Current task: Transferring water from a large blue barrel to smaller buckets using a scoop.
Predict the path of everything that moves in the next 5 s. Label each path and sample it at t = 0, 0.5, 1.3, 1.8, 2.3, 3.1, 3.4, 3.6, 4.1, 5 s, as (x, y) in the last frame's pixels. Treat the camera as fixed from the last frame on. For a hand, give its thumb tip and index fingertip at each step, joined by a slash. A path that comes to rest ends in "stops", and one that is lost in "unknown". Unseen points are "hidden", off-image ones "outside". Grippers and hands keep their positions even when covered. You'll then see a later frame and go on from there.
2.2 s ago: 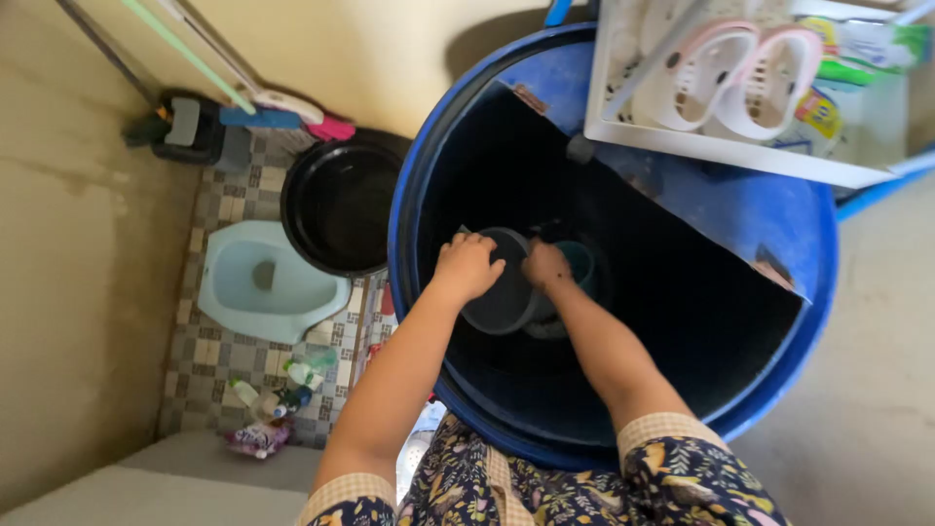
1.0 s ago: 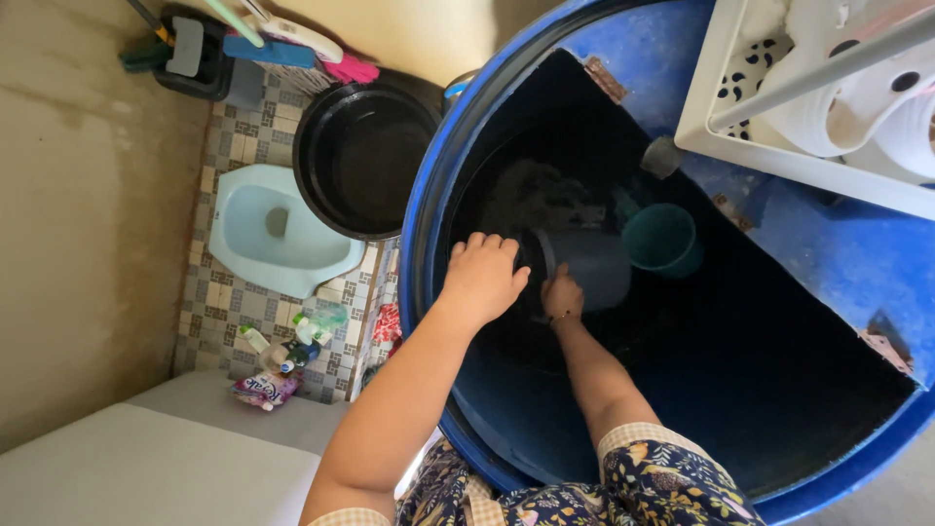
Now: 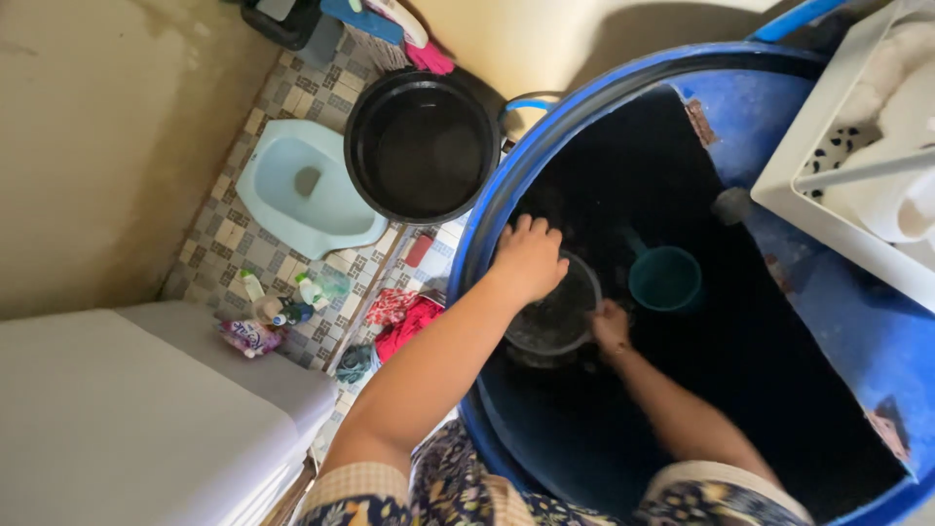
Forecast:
translucent plastic container: (552, 304) (642, 352) outside outside outside outside outside outside outside outside
left hand: (567, 266)/(554, 242) (508, 315)/(509, 283) outside outside outside outside outside outside outside outside
right hand: (590, 310)/(592, 308) (735, 406)/(739, 384) (384, 493)/(375, 484) outside outside outside outside outside outside outside

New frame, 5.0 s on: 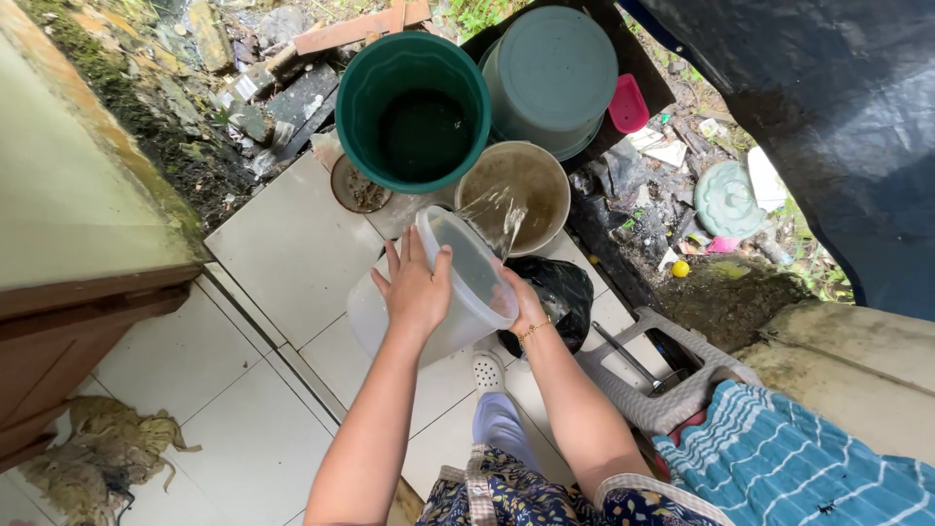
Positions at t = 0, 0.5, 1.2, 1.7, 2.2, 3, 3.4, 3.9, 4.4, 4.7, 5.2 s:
translucent plastic container: (435, 289) (429, 288) (452, 328) outside outside outside outside outside outside outside outside
left hand: (445, 251)/(409, 229) (492, 237)/(448, 213) (443, 317)/(429, 277) outside/(550, 477) outside outside outside outside outside outside outside
right hand: (503, 271)/(494, 263) (475, 249)/(454, 228) (518, 314)/(497, 303) outside outside outside outside outside outside outside outside

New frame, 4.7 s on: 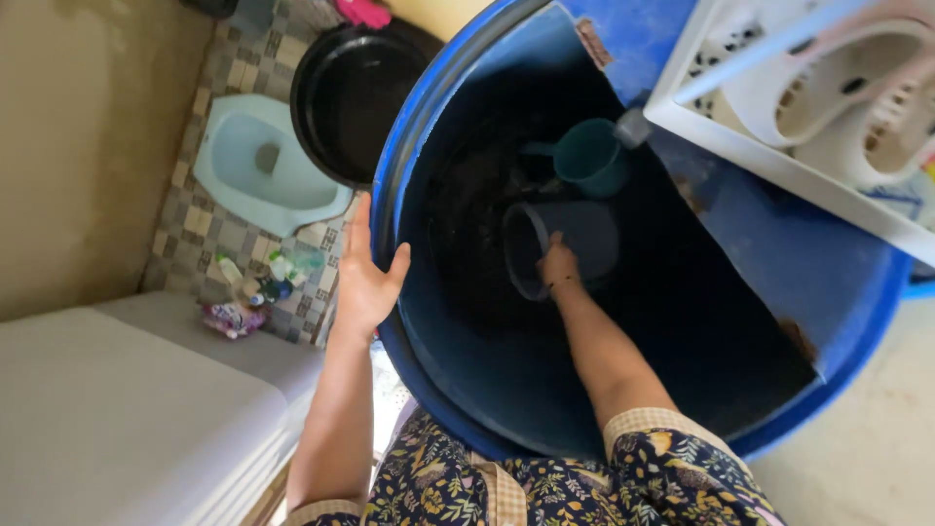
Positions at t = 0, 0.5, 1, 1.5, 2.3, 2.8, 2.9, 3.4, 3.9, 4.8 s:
translucent plastic container: (561, 248) (554, 240) (530, 230) (490, 239) (572, 274) outside outside outside outside outside
left hand: (402, 246)/(361, 194) (403, 246)/(364, 187) (402, 248)/(363, 187) (414, 253)/(377, 190) (444, 290)/(405, 247) outside outside outside outside outside
right hand: (546, 257)/(554, 240) (530, 246)/(532, 234) (505, 251)/(515, 235) (524, 244)/(529, 236) (658, 332)/(668, 311) outside/(435, 506) outside/(384, 506) outside outside outside

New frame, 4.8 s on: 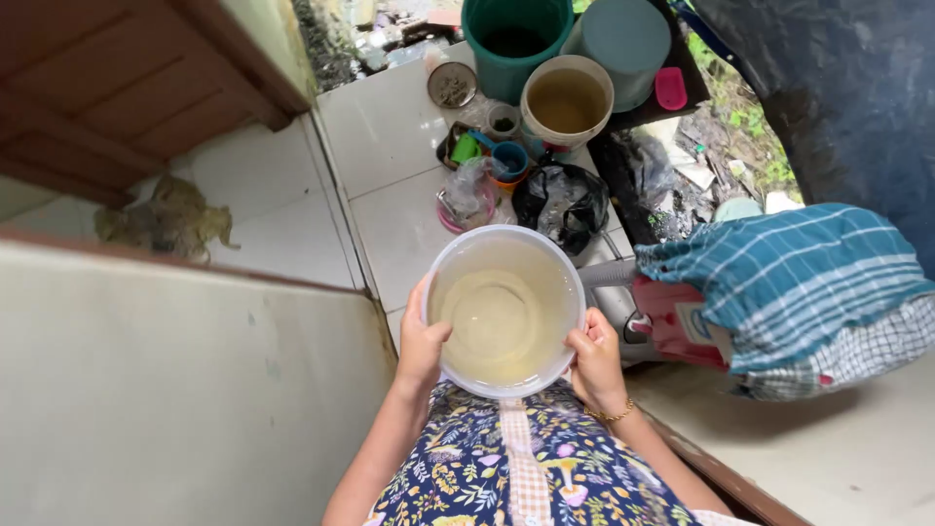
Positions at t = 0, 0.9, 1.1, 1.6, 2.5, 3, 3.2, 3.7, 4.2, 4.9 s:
translucent plastic container: (503, 311) (524, 94) (523, 82) (521, 72) (517, 45) (518, 31) (520, 22) outside outside outside
left hand: (447, 329)/(437, 271) (489, 82)/(487, 54) (494, 65)/(490, 42) (499, 45)/(489, 24) (515, 12)/outside outside outside outside outside outside
right hand: (565, 337)/(575, 333) (565, 122)/(574, 104) (561, 113)/(568, 98) (554, 108)/(559, 95) (549, 88)/(553, 75) (549, 78)/(551, 65) (552, 66)/(555, 53) (548, 30)/(555, 14) outside outside

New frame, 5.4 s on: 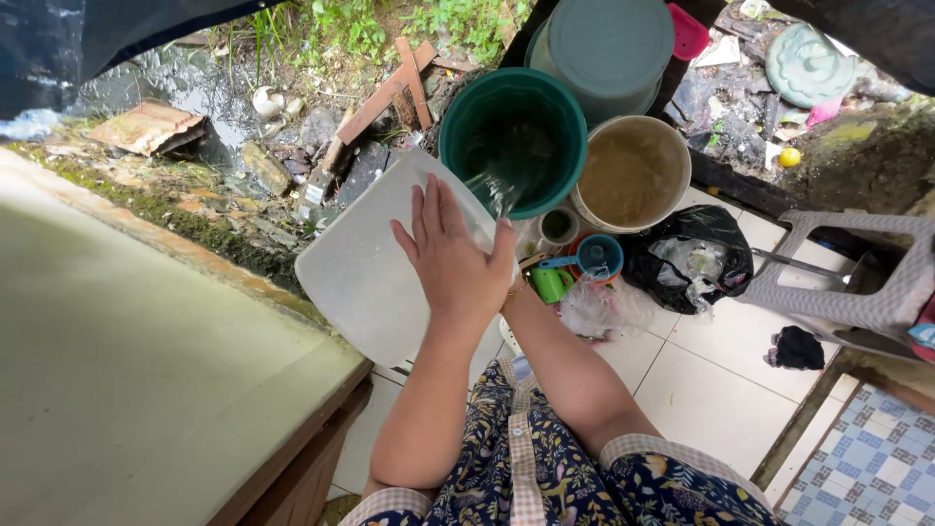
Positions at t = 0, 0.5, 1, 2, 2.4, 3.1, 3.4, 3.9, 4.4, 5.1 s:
translucent plastic container: (400, 260) (504, 300) (839, 482) outside outside outside outside outside outside outside
left hand: (506, 226)/(438, 184) (556, 289)/(527, 246) (850, 493)/(837, 427) outside outside outside outside outside outside outside
right hand: (499, 214)/(435, 183) (576, 290)/(563, 279) (859, 525)/(875, 490) outside outside outside outside outside outside outside

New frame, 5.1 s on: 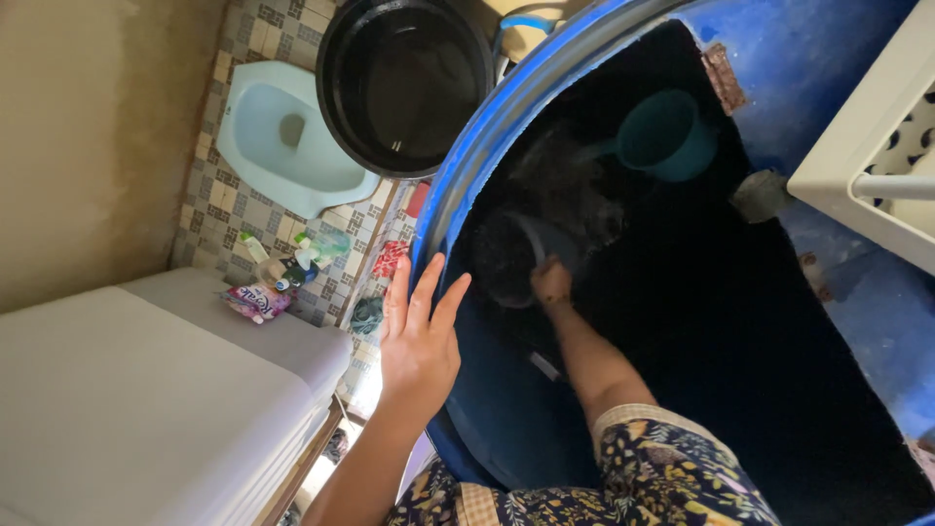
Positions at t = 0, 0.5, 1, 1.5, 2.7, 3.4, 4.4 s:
translucent plastic container: (526, 259) (549, 272) outside outside outside outside outside
left hand: (446, 318)/(463, 277) (456, 305)/(474, 267) (408, 511)/(419, 491) outside outside outside outside
right hand: (539, 267)/(544, 266) (607, 277)/(614, 277) outside outside outside outside outside

